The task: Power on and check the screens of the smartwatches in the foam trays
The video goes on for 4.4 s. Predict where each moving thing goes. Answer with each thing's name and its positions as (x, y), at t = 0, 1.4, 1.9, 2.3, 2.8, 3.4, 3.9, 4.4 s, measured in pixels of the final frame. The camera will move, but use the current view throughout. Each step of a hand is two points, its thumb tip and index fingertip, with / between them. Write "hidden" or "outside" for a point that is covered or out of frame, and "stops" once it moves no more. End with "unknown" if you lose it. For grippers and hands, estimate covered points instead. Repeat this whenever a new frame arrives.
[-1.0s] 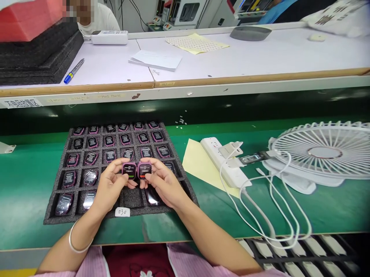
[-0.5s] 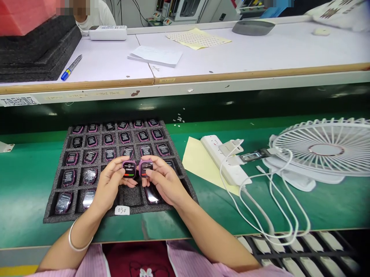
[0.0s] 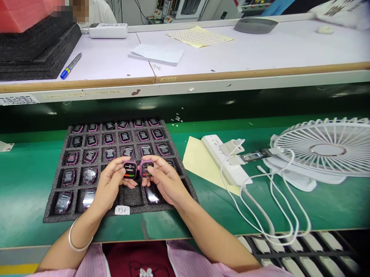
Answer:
purple smartwatch: (130, 169) (131, 171) (127, 172) (110, 199) stops
purple smartwatch: (147, 168) (148, 171) (144, 168) (132, 196) stops
purple smartwatch: (153, 195) (153, 195) (153, 195) (153, 195) (153, 195) (144, 180) (115, 162) (116, 165)
purple smartwatch: hidden hidden hidden (175, 193) (176, 191) (175, 181) (129, 165) (133, 164)
left hand: (127, 166)/(129, 159) (131, 168)/(130, 161) (134, 185)/(127, 159) (110, 205)/(113, 190) (152, 197)/(145, 190) (146, 180)/(145, 170) (123, 164)/(120, 148) (125, 167)/(120, 151)
right hand: (146, 166)/(142, 159) (142, 169)/(143, 163) (141, 182)/(140, 157) (132, 205)/(128, 188) (173, 183)/(179, 184) (168, 180)/(163, 176) (134, 169)/(128, 154) (139, 164)/(130, 154)

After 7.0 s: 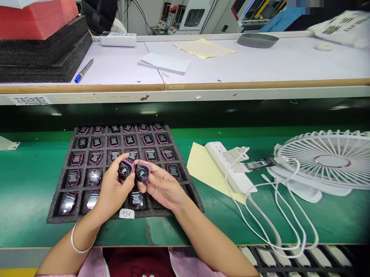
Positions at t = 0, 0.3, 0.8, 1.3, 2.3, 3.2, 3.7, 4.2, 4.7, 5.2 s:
purple smartwatch: (125, 169) (125, 169) (125, 169) (126, 165) (131, 168) (133, 170) (134, 171) (133, 170) (132, 169) (131, 173)
purple smartwatch: (142, 172) (142, 172) (142, 172) (144, 164) (146, 167) stops
left hand: (134, 172)/(129, 155) (134, 171)/(129, 155) (133, 172)/(128, 155) (132, 164)/(125, 151) (133, 170)/(130, 159) (135, 171)/(132, 160) (135, 173)/(134, 162) (132, 169)/(133, 162) (136, 172)/(133, 160) (144, 190)/(137, 162)
right hand: (148, 175)/(136, 162) (148, 175)/(136, 162) (148, 175)/(136, 162) (149, 164)/(142, 152) (144, 168)/(142, 158) (142, 171)/(143, 159) (144, 168)/(143, 161) (143, 173)/(142, 160) (143, 172)/(142, 159) (144, 168)/(143, 159)

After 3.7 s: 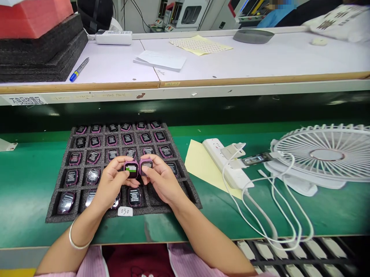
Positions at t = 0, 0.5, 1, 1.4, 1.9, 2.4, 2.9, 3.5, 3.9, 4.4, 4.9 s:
purple smartwatch: (131, 169) (130, 168) (130, 167) (128, 171) (125, 173) (119, 176) (128, 160) stops
purple smartwatch: (146, 167) (145, 166) (144, 166) (145, 165) (142, 169) (145, 164) (148, 159) (146, 159) (146, 161) stops
left hand: (132, 171)/(131, 161) (129, 167)/(130, 160) (133, 170)/(130, 159) (141, 187)/(134, 160) unknown
right hand: (141, 166)/(141, 159) (141, 171)/(140, 158) (141, 170)/(140, 157) (141, 166)/(141, 157) (141, 183)/(141, 156) unknown

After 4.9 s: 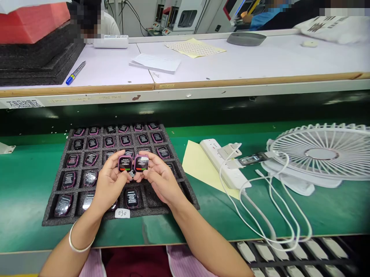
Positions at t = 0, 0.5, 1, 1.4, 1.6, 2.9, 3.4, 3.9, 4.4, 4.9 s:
purple smartwatch: (125, 163) (126, 163) (126, 164) (128, 165) (129, 168) (115, 120) hidden hidden hidden (128, 159)
purple smartwatch: (142, 163) (142, 163) (141, 164) (143, 164) (145, 165) (143, 116) hidden hidden hidden (150, 159)
left hand: (128, 172)/(124, 152) (130, 172)/(125, 153) (132, 171)/(125, 153) (129, 171)/(127, 154) (130, 169)/(129, 155) (111, 127)/(113, 96) unknown
right hand: (142, 171)/(139, 153) (141, 172)/(139, 154) (140, 171)/(138, 154) (140, 170)/(140, 153) (140, 167)/(140, 156) (153, 101)/(138, 97) unknown

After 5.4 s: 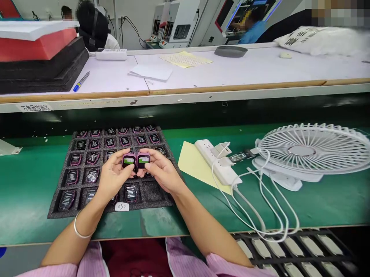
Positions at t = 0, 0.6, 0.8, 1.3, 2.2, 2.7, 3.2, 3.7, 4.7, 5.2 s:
purple smartwatch: (129, 161) (131, 162) (130, 163) (131, 162) (129, 167) (147, 174) (158, 190) (154, 181) (153, 175) (155, 177)
purple smartwatch: (143, 160) (145, 162) (144, 162) (144, 161) (146, 164) (172, 175) (176, 189) hidden hidden hidden
left hand: (136, 165)/(130, 150) (134, 164)/(131, 154) (133, 163)/(131, 154) (132, 164)/(130, 153) (134, 164)/(132, 158) (150, 185)/(146, 164) (155, 196)/(159, 182) (157, 189)/(147, 172) (158, 182)/(146, 170) (147, 174)/(147, 172)
right hand: (144, 163)/(140, 151) (142, 166)/(141, 155) (142, 167)/(140, 155) (143, 166)/(141, 153) (142, 163)/(140, 159) (168, 184)/(166, 163) (177, 197)/(168, 180) (169, 186)/(164, 189) (170, 183)/(171, 191) (164, 181)/(163, 187)

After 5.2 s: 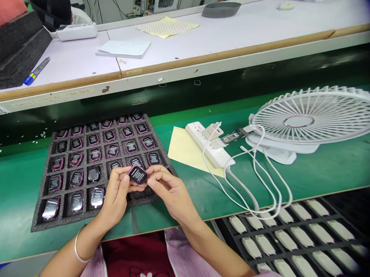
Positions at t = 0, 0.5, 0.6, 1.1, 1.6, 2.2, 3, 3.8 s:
purple smartwatch: (138, 175) (138, 175) (138, 175) (137, 176) (136, 175) (135, 176) (144, 187) (143, 186)
left hand: (128, 174)/(130, 170) (128, 176)/(131, 171) (128, 175)/(130, 171) (128, 176)/(129, 171) (128, 176)/(129, 172) (125, 175)/(127, 172) (142, 193)/(143, 178) (48, 185)/(49, 181)
right hand: (147, 179)/(147, 185) (146, 180)/(146, 186) (146, 180)/(145, 186) (145, 180)/(145, 185) (144, 179)/(145, 186) (142, 178)/(147, 186) (177, 172)/(172, 173) (179, 180)/(162, 179)

